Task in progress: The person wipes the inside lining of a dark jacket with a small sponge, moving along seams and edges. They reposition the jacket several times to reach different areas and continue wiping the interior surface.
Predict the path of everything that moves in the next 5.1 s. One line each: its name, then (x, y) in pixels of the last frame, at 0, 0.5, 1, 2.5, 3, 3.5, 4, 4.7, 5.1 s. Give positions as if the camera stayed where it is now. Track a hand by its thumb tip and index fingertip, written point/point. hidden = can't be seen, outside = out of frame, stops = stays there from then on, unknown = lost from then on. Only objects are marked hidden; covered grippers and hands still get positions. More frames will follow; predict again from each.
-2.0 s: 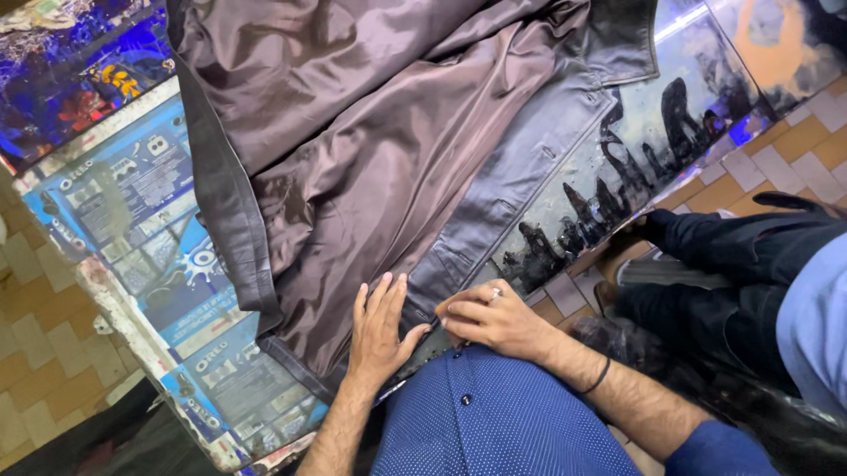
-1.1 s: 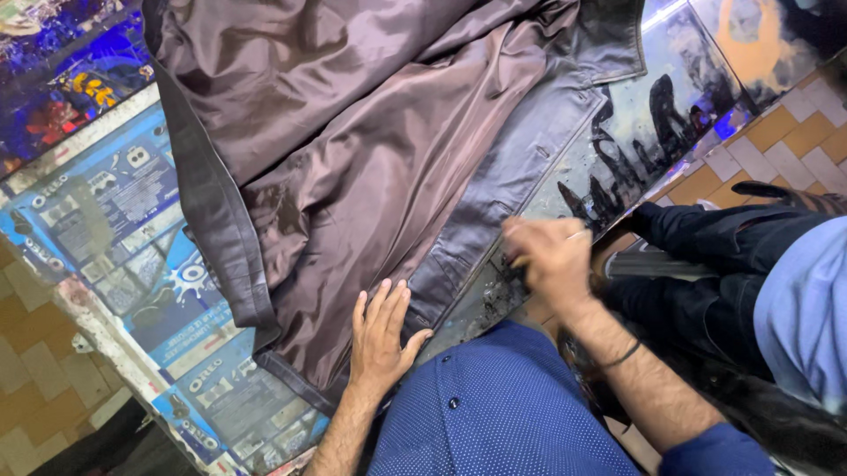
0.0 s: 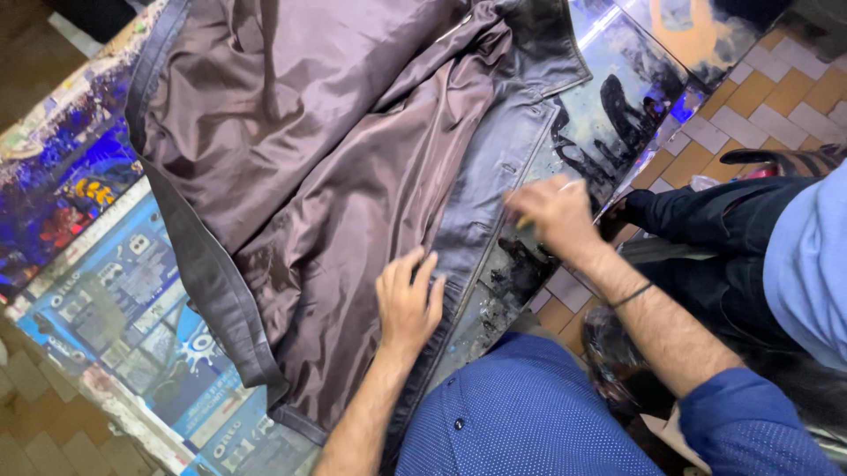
dark leather jacket with brown lining: (337, 172) (342, 153) (336, 157) (333, 175) (338, 165) (336, 160) (354, 140) (329, 110) (323, 117)
small yellow and brown sponge: (519, 214) (512, 189) (467, 204) hidden hidden (516, 163) (606, 110) (597, 120) (595, 114)
left hand: (442, 281)/(432, 254) (417, 200)/(411, 196) (423, 201)/(417, 195) (408, 255)/(390, 228) (405, 255)/(388, 230) (404, 253)/(384, 227) (473, 121)/(439, 83) outside (452, 206)/(428, 172)
right hand: (535, 215)/(515, 199) (495, 205)/(490, 198) (478, 205)/(459, 194) (472, 289)/(463, 283) (476, 288)/(464, 280) (526, 161)/(511, 152) (607, 102)/(613, 89) (595, 116)/(597, 106) (589, 113)/(591, 101)

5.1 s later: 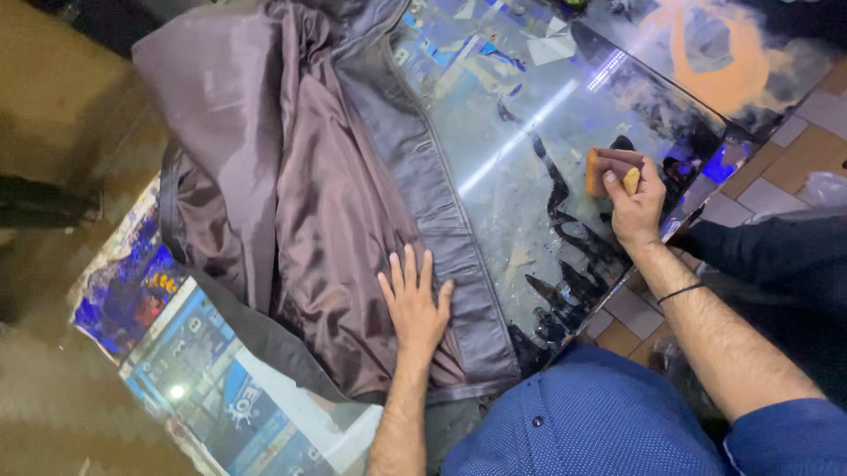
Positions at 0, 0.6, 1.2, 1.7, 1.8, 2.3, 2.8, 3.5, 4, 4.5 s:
dark leather jacket with brown lining: (324, 212) (324, 217) (335, 240) (337, 241) (334, 238) (319, 228) (319, 228) (319, 234) (318, 232) (319, 244)
small yellow and brown sponge: (611, 173) (468, 242) (520, 334) (530, 359) (521, 344) (497, 235) (456, 210) (489, 280) (496, 322) (467, 269)
left hand: (455, 280)/(430, 247) (463, 315)/(441, 288) (473, 313)/(448, 287) (476, 314)/(453, 288) (476, 315)/(453, 288) (475, 312)/(450, 287) (420, 259)/(415, 266) (417, 260)/(413, 265) (419, 257)/(415, 261) (441, 315)/(421, 306)
right hand: (604, 172)/(606, 158) (473, 250)/(456, 244) (534, 342)/(507, 338) (549, 339)/(527, 339) (538, 332)/(511, 328) (509, 219)/(481, 220) (468, 226)/(446, 225) (495, 271)/(476, 275) (506, 307)/(481, 316) (477, 280)/(455, 278)

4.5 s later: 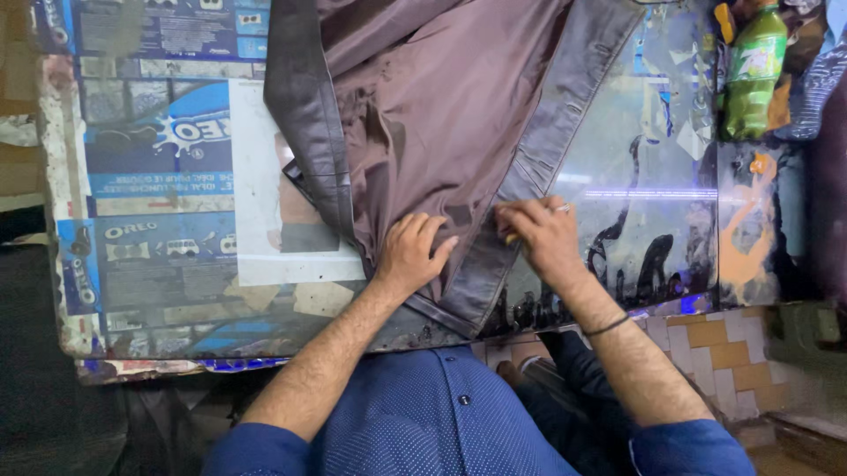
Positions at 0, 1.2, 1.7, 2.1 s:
dark leather jacket with brown lining: (423, 86) (416, 109) (426, 78) (443, 75)
small yellow and brown sponge: (508, 227) (467, 326) (514, 279) (518, 221)
left hand: (453, 241)/(442, 220) (460, 250)/(449, 249) (450, 256)/(440, 254) (442, 254)/(432, 252)
right hand: (505, 241)/(491, 225) (489, 327)/(468, 308) (503, 298)/(491, 278) (520, 224)/(514, 209)

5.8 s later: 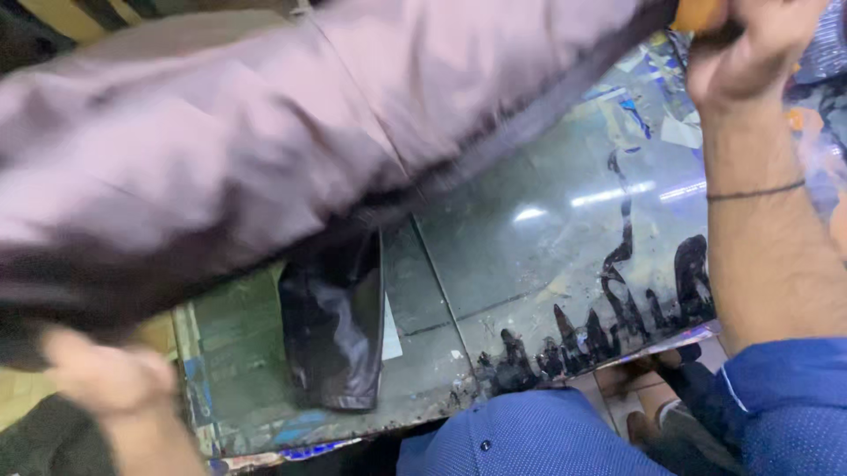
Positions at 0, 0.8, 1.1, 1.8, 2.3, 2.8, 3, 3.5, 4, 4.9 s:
dark leather jacket with brown lining: hidden (354, 267) (436, 226) (445, 217) stops
small yellow and brown sponge: hidden (798, 215) (845, 219) (831, 117) outside outside outside (841, 112) outside outside

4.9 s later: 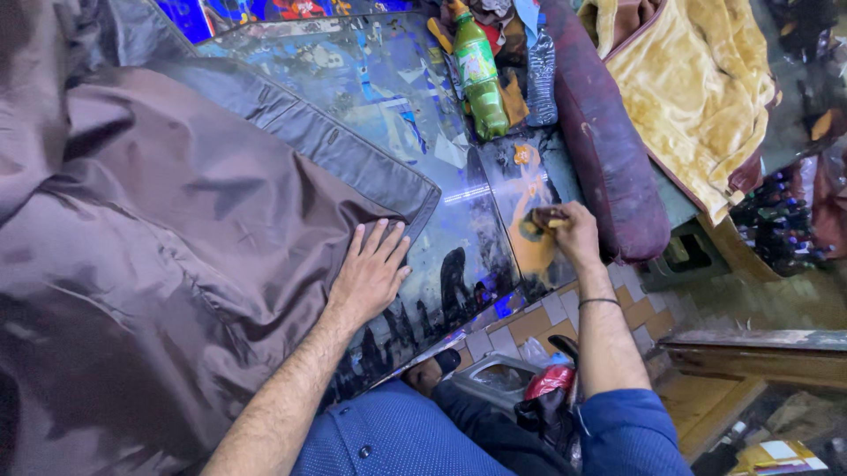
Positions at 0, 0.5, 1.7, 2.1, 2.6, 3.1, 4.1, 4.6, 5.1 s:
dark leather jacket with brown lining: (159, 238) (159, 238) (65, 201) (61, 200) (53, 211) (49, 216) (1, 272) outside outside
small yellow and brown sponge: (547, 221) (571, 209) (386, 296) (417, 227) (436, 201) (457, 206) (399, 262) (400, 250) (394, 290)
left hand: (408, 271)/(406, 238) (398, 266)/(409, 233) (373, 246)/(387, 216) (373, 248)/(388, 217) (375, 247)/(390, 216) (376, 254)/(386, 228) (342, 295)/(362, 270) (320, 324)/(327, 301) (323, 341)/(334, 318)
right hand: (547, 220)/(537, 209) (563, 210)/(568, 199) (393, 291)/(384, 274) (427, 237)/(417, 218) (442, 199)/(444, 185) (451, 205)/(453, 196) (400, 273)/(395, 255) (396, 266)/(375, 254) (405, 287)/(392, 267)

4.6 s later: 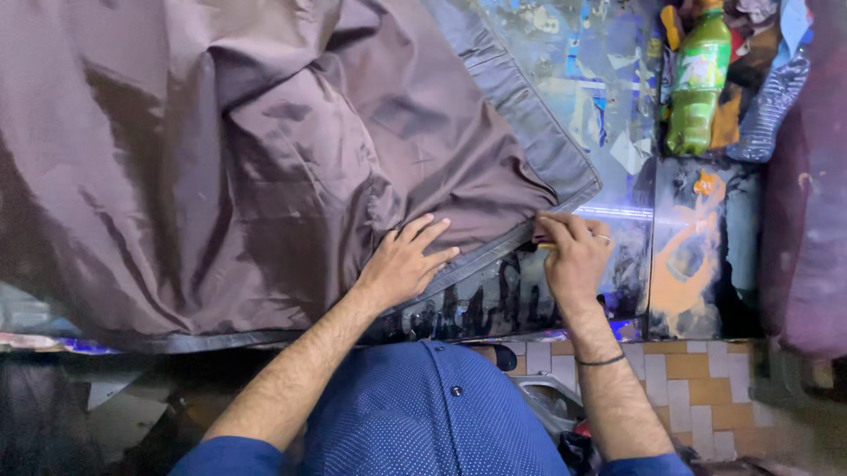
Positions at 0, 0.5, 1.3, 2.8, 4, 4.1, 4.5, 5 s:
dark leather jacket with brown lining: (238, 152) (224, 162) (244, 171) (258, 70) (251, 65) (250, 61) (261, 70) (257, 81)
small yellow and brown sponge: (544, 233) (523, 267) (496, 284) (597, 245) (457, 270) (482, 251) (525, 229) (577, 244)
left hand: (441, 269)/(455, 252) (438, 285)/(456, 269) (411, 284)/(438, 261) (345, 271)/(357, 248) (333, 267)/(347, 248) (336, 267)/(350, 248) (353, 269)/(371, 248) (383, 283)/(394, 269)
right hand: (533, 245)/(518, 227) (533, 269)/(532, 245) (471, 290)/(476, 276) (591, 240)/(600, 230) (469, 271)/(483, 250) (486, 260)/(500, 241) (516, 241)/(534, 225) (558, 239)/(575, 230)

